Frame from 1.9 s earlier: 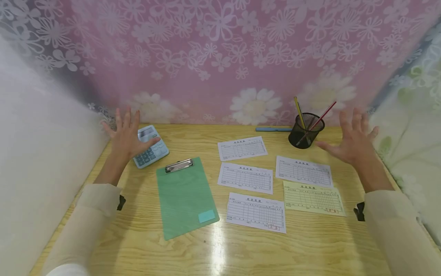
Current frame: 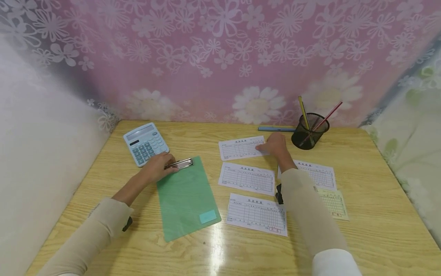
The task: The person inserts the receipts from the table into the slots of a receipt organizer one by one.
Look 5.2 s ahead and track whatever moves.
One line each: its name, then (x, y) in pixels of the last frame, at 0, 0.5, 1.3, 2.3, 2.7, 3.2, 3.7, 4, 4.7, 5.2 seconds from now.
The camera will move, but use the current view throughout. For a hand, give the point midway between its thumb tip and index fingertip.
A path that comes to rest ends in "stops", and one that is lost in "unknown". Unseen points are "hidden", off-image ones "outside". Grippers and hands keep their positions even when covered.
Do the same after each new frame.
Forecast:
white paper receipt: (243, 148) (244, 148) (244, 147) (241, 142) (226, 141) (200, 175) (190, 180) (186, 181) stops
right hand: (268, 147) (266, 149) (270, 146) (264, 144) (252, 148) (229, 168) (218, 176) (214, 177) stops

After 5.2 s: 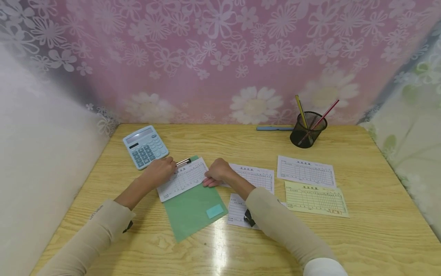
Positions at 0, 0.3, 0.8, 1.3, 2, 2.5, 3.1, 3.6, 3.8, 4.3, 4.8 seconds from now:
right hand: (211, 175) (209, 174) (207, 173) (208, 174) (228, 165) (275, 156) (331, 164) (334, 175) (334, 174) (334, 173) (335, 177)

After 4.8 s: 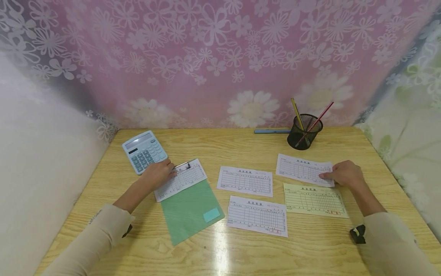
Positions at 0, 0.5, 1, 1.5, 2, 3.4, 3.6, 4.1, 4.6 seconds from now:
white paper receipt: (305, 170) (308, 165) (305, 161) (275, 157) (227, 171) (182, 190) (182, 188) (182, 185) (181, 185)
right hand: (332, 178) (330, 171) (332, 172) (306, 165) (257, 169) (210, 183) stops

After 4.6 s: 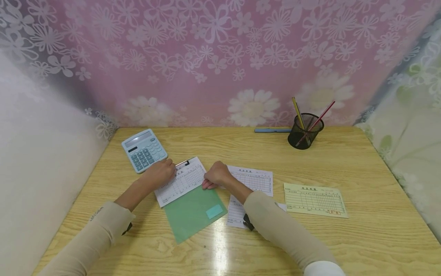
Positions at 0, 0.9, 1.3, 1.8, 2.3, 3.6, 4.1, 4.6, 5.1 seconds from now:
white paper receipt: (251, 180) (251, 180) (251, 180) (251, 180) (251, 180) (251, 180) (245, 179) (246, 180) (243, 185)
right hand: (210, 180) (209, 178) (208, 178) (207, 177) (208, 176) (271, 174) (270, 178) stops

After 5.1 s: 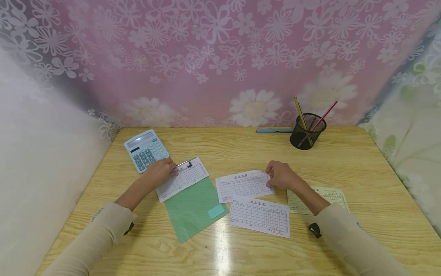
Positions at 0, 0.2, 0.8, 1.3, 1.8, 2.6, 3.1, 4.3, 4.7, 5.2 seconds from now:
white paper receipt: (244, 186) (245, 182) (253, 176) (251, 168) (232, 159) (194, 184) (185, 188) (182, 181) stops
right hand: (271, 178) (273, 179) (277, 175) (278, 170) (261, 162) (221, 176) (213, 182) (209, 178) stops

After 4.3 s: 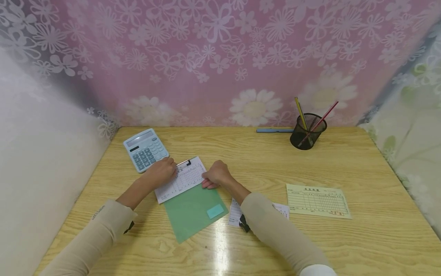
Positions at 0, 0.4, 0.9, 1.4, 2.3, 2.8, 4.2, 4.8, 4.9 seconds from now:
right hand: (209, 178) (208, 176) (208, 175) (214, 176) (295, 173) (327, 185) (334, 195) (341, 185) (342, 182)

